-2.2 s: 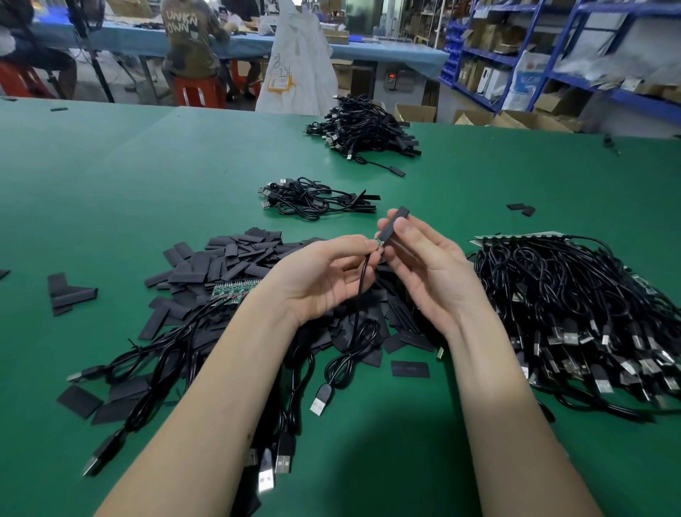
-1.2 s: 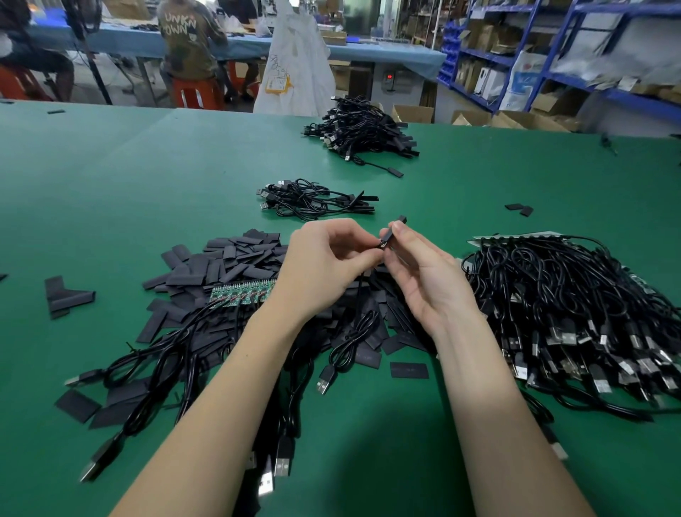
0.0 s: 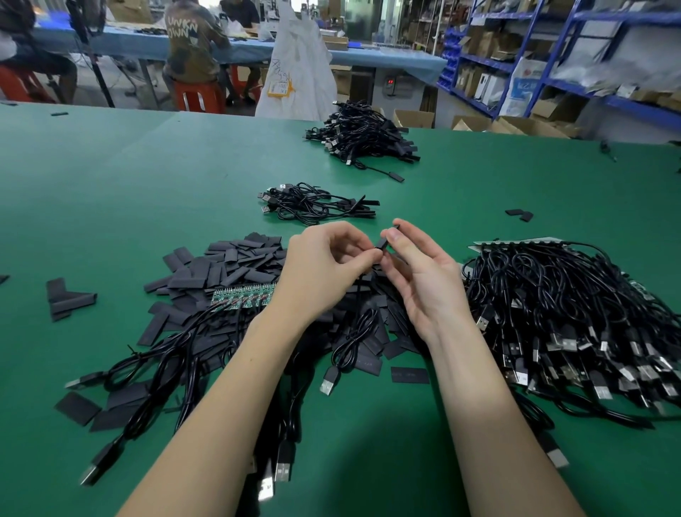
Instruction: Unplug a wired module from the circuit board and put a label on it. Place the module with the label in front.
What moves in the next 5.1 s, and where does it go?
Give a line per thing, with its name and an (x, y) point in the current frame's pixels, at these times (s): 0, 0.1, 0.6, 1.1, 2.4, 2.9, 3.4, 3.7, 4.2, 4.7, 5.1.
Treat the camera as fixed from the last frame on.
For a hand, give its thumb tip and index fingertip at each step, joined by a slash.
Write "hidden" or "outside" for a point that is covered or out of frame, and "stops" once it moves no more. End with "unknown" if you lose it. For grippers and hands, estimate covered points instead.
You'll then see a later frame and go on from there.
black USB cable with module: (354, 336) (354, 335) (342, 310) (306, 179) hidden hidden hidden hidden hidden hidden hidden
black USB cable with module: hidden hidden hidden (297, 377) (297, 377) (308, 375) (313, 377) (311, 377) (334, 358) (325, 340) (326, 340)
green circuit board strip with cables: (245, 295) (245, 295) (245, 295) (245, 295) (245, 295) (265, 287) (278, 291) (284, 287) (235, 292) stops
flat black label sleeve: (388, 237) (389, 239) (393, 233) (364, 161) hidden hidden hidden hidden hidden hidden hidden
left hand: (380, 255)/(371, 254) (381, 263)/(370, 262) (373, 250)/(372, 257) (362, 139)/(361, 146) (311, 228)/(311, 243) (290, 221)/(280, 263) (295, 212)/(282, 267) (296, 206)/(293, 271) (340, 237)/(338, 247) (325, 253)/(314, 239) (336, 258)/(326, 246)
right hand: (386, 235)/(391, 223) (391, 234)/(396, 224) (418, 219)/(409, 221) (423, 230)/(402, 234) (331, 265)/(326, 270) (286, 291)/(287, 278) (296, 277)/(298, 275) (299, 273)/(299, 269) (357, 257)/(363, 252) (352, 255)/(330, 247) (346, 266)/(339, 264)

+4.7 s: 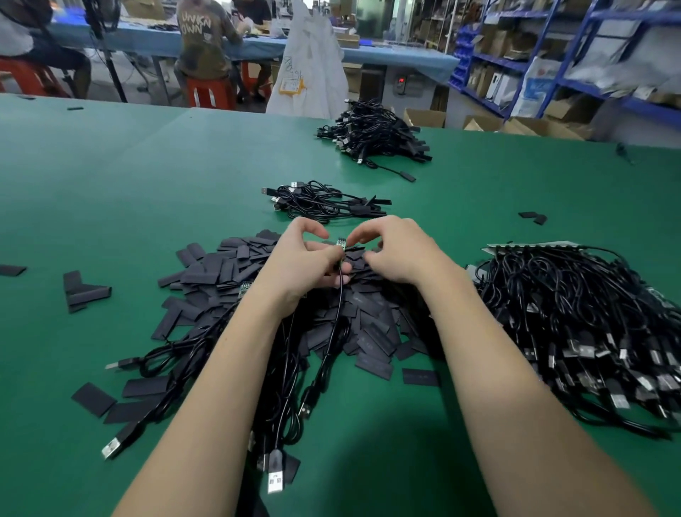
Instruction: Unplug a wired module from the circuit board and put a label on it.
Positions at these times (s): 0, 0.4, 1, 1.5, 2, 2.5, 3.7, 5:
black USB cable with module: (336, 339) (338, 339) (345, 343) (345, 349) (347, 353) (352, 352) (353, 338) (358, 323)
flat black label sleeve: hidden (359, 262) (387, 262) (389, 263) (418, 244) (422, 245) (422, 249) (412, 245)
left hand: (338, 252)/(328, 238) (350, 258)/(340, 245) (369, 265)/(374, 255) (380, 267)/(380, 258) (380, 264)/(373, 256) (389, 267)/(385, 262) (390, 279)/(385, 263) (398, 266)/(387, 256)
right hand: (365, 255)/(343, 247) (359, 266)/(352, 264) (385, 267)/(394, 264) (382, 265)/(389, 247) (418, 250)/(416, 235) (420, 252)/(420, 238) (420, 254)/(419, 246) (411, 245)/(423, 227)

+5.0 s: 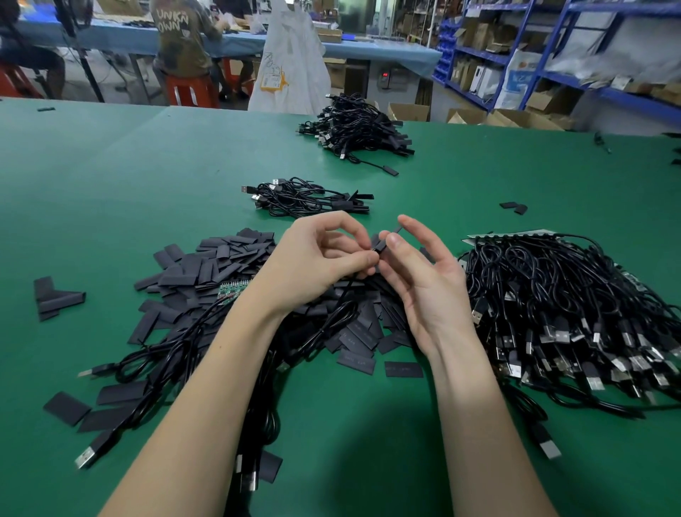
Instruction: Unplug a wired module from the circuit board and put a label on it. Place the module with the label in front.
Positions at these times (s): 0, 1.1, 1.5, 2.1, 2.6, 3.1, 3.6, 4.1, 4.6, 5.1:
black USB cable with module: (336, 318) (329, 225) (319, 207) hidden hidden hidden hidden hidden hidden hidden
green circuit board strip with cables: (234, 288) (234, 288) (234, 288) (234, 288) (263, 291) (260, 282) (269, 283) (272, 284) stops
flat black label sleeve: (387, 238) (401, 171) (357, 182) hidden hidden hidden hidden hidden hidden hidden
left hand: (375, 259)/(364, 249) (370, 188)/(367, 187) (323, 180)/(334, 183) (310, 227)/(314, 238) (278, 237)/(279, 249) (268, 225)/(248, 274) (269, 214)/(253, 266) (267, 217)/(258, 264) (273, 214)/(262, 267) (276, 212)/(256, 265)
right hand: (386, 238)/(398, 219) (432, 227)/(411, 227) (429, 228)/(403, 232) (402, 236)/(385, 238) (287, 287)/(269, 279) (275, 269)/(279, 268) (277, 275)/(279, 273) (280, 276)/(284, 276) stops

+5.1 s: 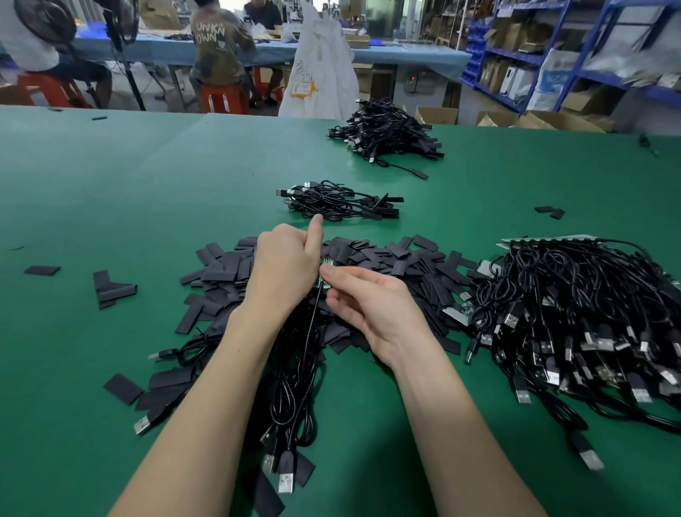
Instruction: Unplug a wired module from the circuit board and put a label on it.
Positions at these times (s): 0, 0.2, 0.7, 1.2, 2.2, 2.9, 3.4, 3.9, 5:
black USB cable with module: (303, 368) (305, 367) (302, 368) (302, 369) (311, 367) (311, 370) (330, 364) (335, 362) (406, 314)
green circuit board strip with cables: (318, 277) (321, 277) (320, 275) (321, 275) (335, 255) (335, 268) (347, 261) (351, 260) (326, 271)
left hand: (315, 213)/(297, 263) (317, 210)/(301, 266) (306, 202)/(303, 260) (312, 212)/(325, 246) (326, 198)/(344, 253) (326, 221)/(324, 269) (351, 229)/(363, 272) (349, 233)/(373, 282) (378, 324)/(338, 339)
right hand: (318, 273)/(323, 275) (320, 272)/(324, 275) (319, 272)/(318, 271) (319, 270)/(321, 270) (336, 251)/(330, 252) (331, 265)/(333, 265) (350, 250)/(348, 252) (353, 253)/(358, 255) (446, 219)/(443, 226)

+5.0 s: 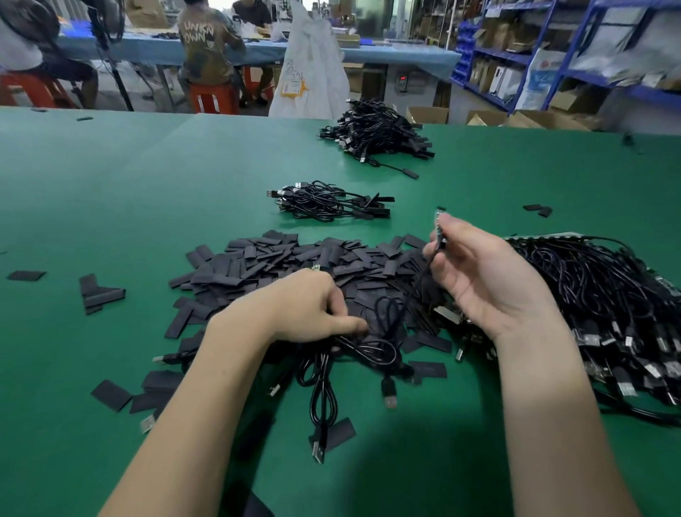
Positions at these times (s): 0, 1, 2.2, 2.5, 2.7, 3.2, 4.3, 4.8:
black USB cable with module: (396, 314) (327, 331) (343, 337) stops
green circuit board strip with cables: (316, 273) (260, 303) stops
flat black label sleeve: hidden hidden (375, 248) (388, 242) (415, 225) (432, 216) (418, 225) (420, 229)
left hand: (369, 325)/(329, 340) (316, 233)/(314, 225) (366, 242)/(367, 236) (369, 244)/(370, 239) (372, 247)/(373, 243) (388, 254)/(390, 252) (385, 250)/(391, 250) (395, 261)/(390, 250)
right hand: (434, 219)/(432, 227) (372, 267)/(369, 269) (373, 245)/(378, 233) (384, 243)/(392, 235) (413, 227)/(418, 221) (431, 220)/(432, 214) (424, 228)/(413, 220) (417, 234)/(413, 222)

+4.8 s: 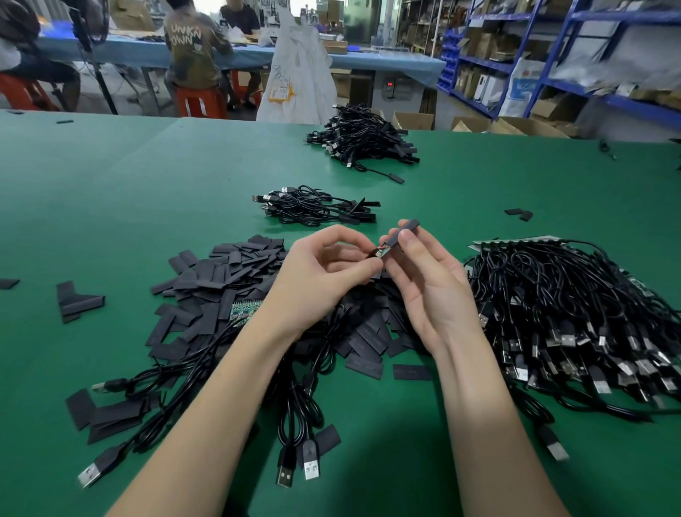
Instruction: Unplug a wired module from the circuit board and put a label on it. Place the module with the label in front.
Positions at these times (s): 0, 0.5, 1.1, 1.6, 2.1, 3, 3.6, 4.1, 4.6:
black USB cable with module: (327, 341) (325, 336) (329, 332) (345, 326) (320, 207) (285, 230) stops
flat black label sleeve: (401, 233) (387, 242) (385, 241) (407, 232) (390, 170) (346, 226) stops
left hand: (378, 265)/(372, 255) (374, 263)/(369, 255) (369, 261)/(363, 254) (372, 263)/(372, 262) (358, 160)/(364, 162) (311, 234)/(315, 240) (280, 277)/(285, 268) (298, 261)/(295, 261) (295, 277)/(293, 272)
right hand: (398, 239)/(395, 227) (384, 243)/(382, 237) (380, 243)/(387, 222) (415, 228)/(418, 215) (431, 232)/(404, 236) (396, 247)/(379, 250) (302, 292)/(304, 303) (339, 276)/(334, 276) (302, 272)/(309, 253)

